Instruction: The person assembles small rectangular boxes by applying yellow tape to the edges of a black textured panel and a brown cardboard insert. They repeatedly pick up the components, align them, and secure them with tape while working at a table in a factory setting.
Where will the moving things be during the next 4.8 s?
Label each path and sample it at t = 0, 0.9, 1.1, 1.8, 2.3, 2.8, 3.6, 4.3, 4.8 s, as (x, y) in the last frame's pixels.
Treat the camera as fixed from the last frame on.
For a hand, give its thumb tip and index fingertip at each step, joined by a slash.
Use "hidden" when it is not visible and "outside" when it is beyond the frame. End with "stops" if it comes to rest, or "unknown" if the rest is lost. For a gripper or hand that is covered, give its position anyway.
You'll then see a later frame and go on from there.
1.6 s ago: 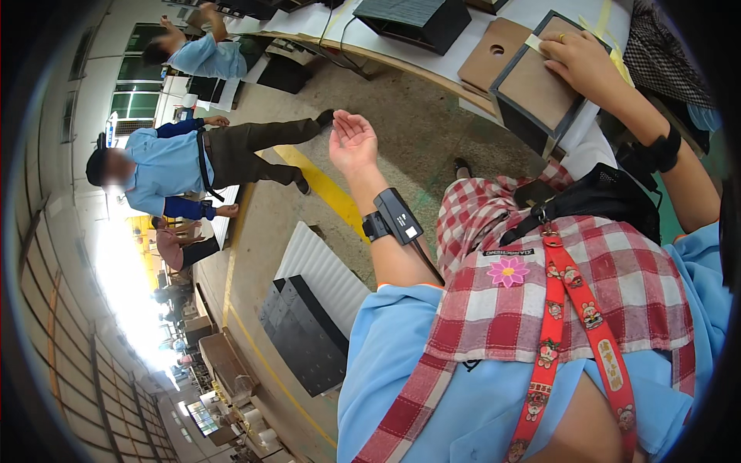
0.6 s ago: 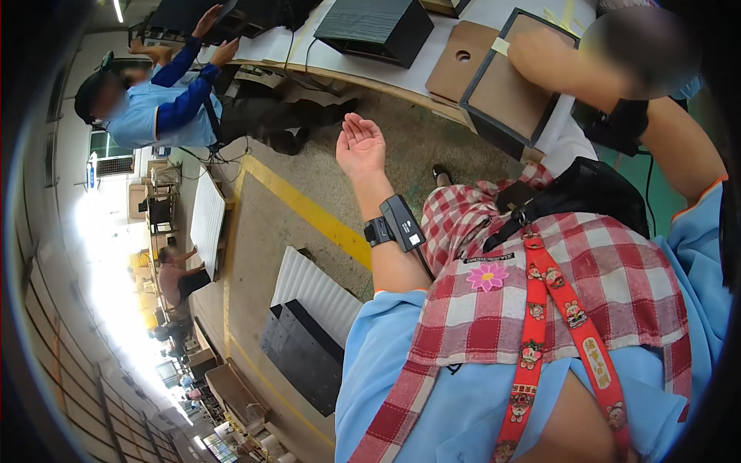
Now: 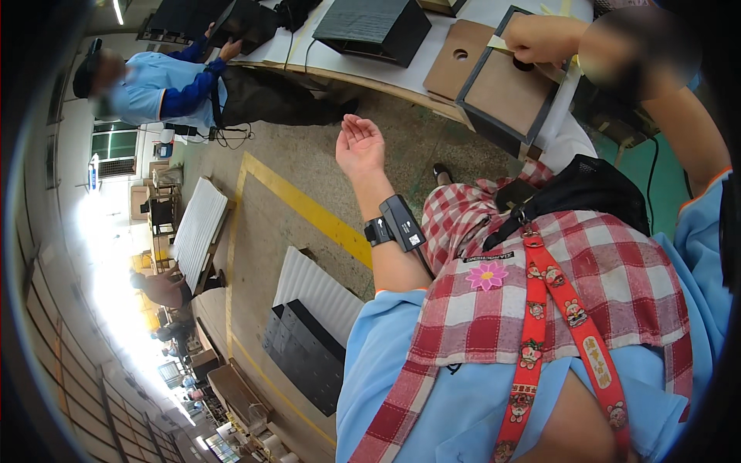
brown insert panel with hole: (515, 79) (515, 79) (515, 79) (515, 79) (515, 79) (515, 79) (520, 77) (497, 37) (435, 45)
strip of yellow masking tape: (499, 44) (532, 36) (576, 80) (640, 50) hidden hidden hidden hidden hidden
left hand: (341, 132)/(340, 122) (482, 79)/(477, 68) (522, 100)/(512, 73) (521, 97)/(517, 72) (517, 98)/(511, 71) (518, 94)/(511, 68) (510, 88)/(493, 54) (472, 47)/(472, 30) (399, 76)/(405, 72)
right hand: (524, 48)/(537, 54) (539, 44)/(542, 55) (587, 80)/(590, 88) (647, 47)/(642, 50) (558, 39)/(562, 39) (513, 33)/(511, 27) (508, 55)/(517, 53) outside (547, 81)/(547, 73)

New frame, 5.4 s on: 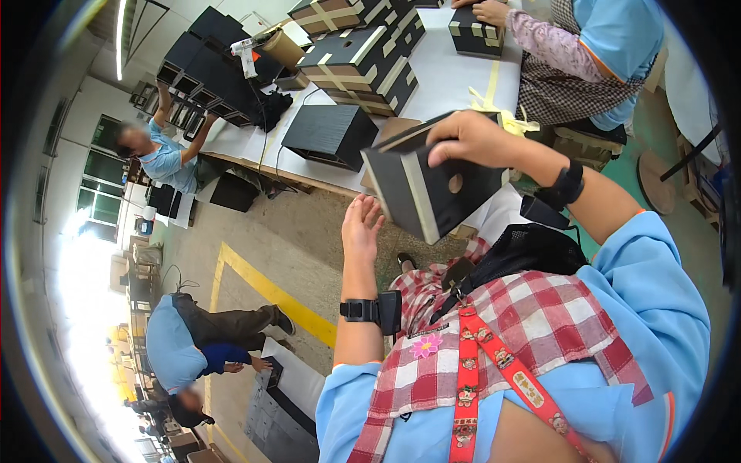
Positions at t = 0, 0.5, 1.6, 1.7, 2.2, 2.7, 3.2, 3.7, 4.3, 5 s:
black wood-grain box: (434, 176) (430, 197) (453, 184) (453, 180) (452, 179) (449, 181) (455, 177) (450, 185) (450, 190) (464, 213)
brown insert panel with hole: (432, 194) (420, 198) (451, 181) (453, 175) (450, 176) (447, 179) (448, 174) (442, 179) (439, 182) (458, 212)
left hand: (358, 201)/(363, 194) (380, 196)/(400, 182) (383, 180)/(401, 181) (397, 179)/(403, 177) (465, 235)/(412, 180) (448, 237)/(402, 182) (466, 217)/(431, 171) (470, 180)/(447, 158) (448, 187)/(437, 167) (445, 231)/(446, 222)
right hand: (432, 163)/(434, 152) (470, 139)/(450, 147) (431, 182)/(445, 173) (434, 178)/(447, 167) (431, 188)/(439, 174) (434, 199)/(444, 184) (448, 117)/(447, 111) (449, 121)/(436, 125) (481, 194)/(445, 129) (512, 230)/(473, 154)

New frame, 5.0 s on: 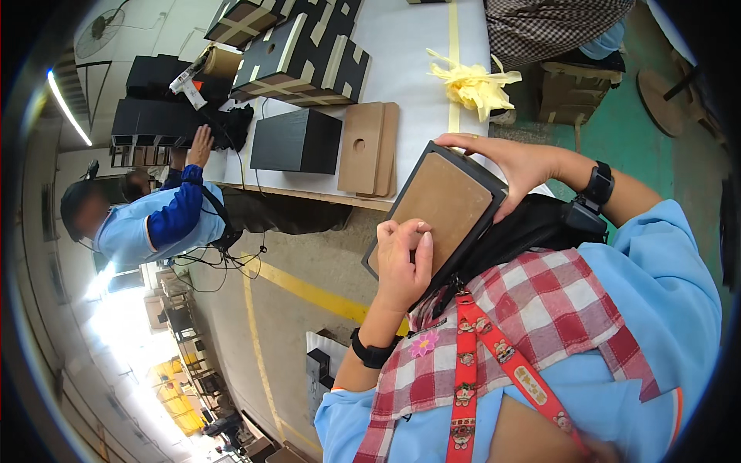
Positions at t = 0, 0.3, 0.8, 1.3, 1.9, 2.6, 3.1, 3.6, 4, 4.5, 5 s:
black wood-grain box: (438, 220) (433, 220) (427, 197) (450, 213) (446, 214) (423, 190) (424, 163) (429, 171) (433, 173) (431, 165) (430, 161)
brown insert panel with hole: (433, 215) (427, 216) (305, 197) (368, 148) (359, 142) stops
strip of yellow masking tape: hidden hidden hidden hidden hidden (418, 120) (481, 80) hidden hidden hidden hidden
small wad of yellow masking tape: hidden hidden hidden hidden hidden hidden (474, 218) (485, 204) (488, 210) hidden hidden
left hand: (425, 236)/(424, 227) (424, 237)/(421, 233) (314, 212)/(314, 214) (377, 171)/(345, 149) (374, 178)/(340, 157) (433, 238)/(421, 219) (389, 201)/(399, 184) (412, 202)/(418, 187) (413, 195)/(417, 178) (427, 150)/(401, 127) (436, 150)/(413, 128)
right hand: (499, 220)/(437, 142) (500, 230)/(430, 142) (496, 201)/(445, 120) (512, 199)/(462, 133) (508, 201)/(462, 138) (449, 145)/(446, 128) (466, 94)/(459, 98) (464, 166)/(471, 148) (485, 209)/(485, 189) (491, 203)/(481, 194) (488, 210)/(477, 198)

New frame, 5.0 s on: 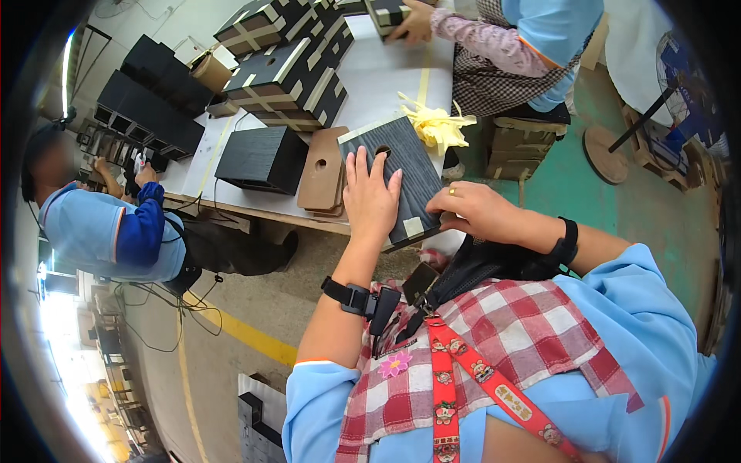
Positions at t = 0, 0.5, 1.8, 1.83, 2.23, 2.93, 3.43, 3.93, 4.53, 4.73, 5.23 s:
black wood-grain box: (394, 181) (396, 183) (402, 183) (400, 184) (401, 184) stops
small wad of yellow masking tape: hidden hidden (470, 261) (468, 250) (413, 204) (446, 181) (434, 203) (435, 202) (434, 214) (438, 232) (431, 217)
right hand: (444, 226)/(435, 212) (456, 220)/(453, 215) (485, 239)/(485, 238) (483, 231)/(483, 230) (421, 195)/(418, 194) (450, 180)/(450, 182) (437, 204)/(442, 197) (443, 200)/(445, 195) (446, 219)/(445, 215) (457, 242)/(450, 241) (453, 228)/(445, 215)

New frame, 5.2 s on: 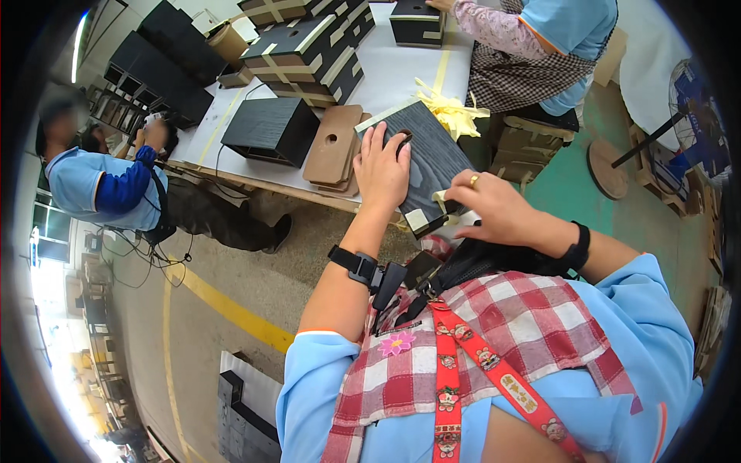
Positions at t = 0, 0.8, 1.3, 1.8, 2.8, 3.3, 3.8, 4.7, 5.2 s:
small wad of yellow masking tape: (440, 198) (443, 177) (439, 183) (438, 191) (436, 206) (449, 190) (430, 180) (410, 206) (399, 219)
left hand: (407, 149)/(401, 136) (442, 191)/(441, 188) (443, 194)/(438, 190) (419, 157)/(408, 141) (419, 156)/(409, 140) (412, 162)/(405, 149) (428, 183)/(434, 186) (410, 153)/(408, 142) (410, 153)/(408, 142)
right hand: (461, 212)/(455, 197) (452, 166)/(446, 169) (442, 180)/(440, 180) (438, 200)/(438, 196) (444, 213)/(447, 208) (451, 181)/(448, 194) (438, 177)/(432, 176) (408, 220)/(405, 214) (407, 221)/(404, 215)

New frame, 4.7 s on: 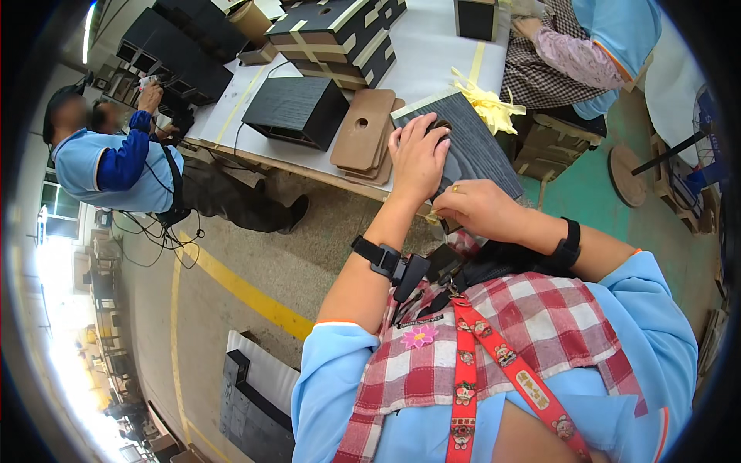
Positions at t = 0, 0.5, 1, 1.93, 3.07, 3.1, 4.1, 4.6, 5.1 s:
small wad of yellow masking tape: (446, 201) (433, 214) (439, 208) (445, 199) (447, 201) (446, 208) (466, 164) (461, 179) (503, 154)
right hand: (443, 215)/(440, 208) (442, 216)/(439, 210) (448, 212)/(448, 206) (456, 203)/(452, 194) (465, 210)/(458, 204) (462, 213)/(455, 208) (474, 163)/(463, 168) (465, 169)/(458, 180) (510, 143)/(502, 151)

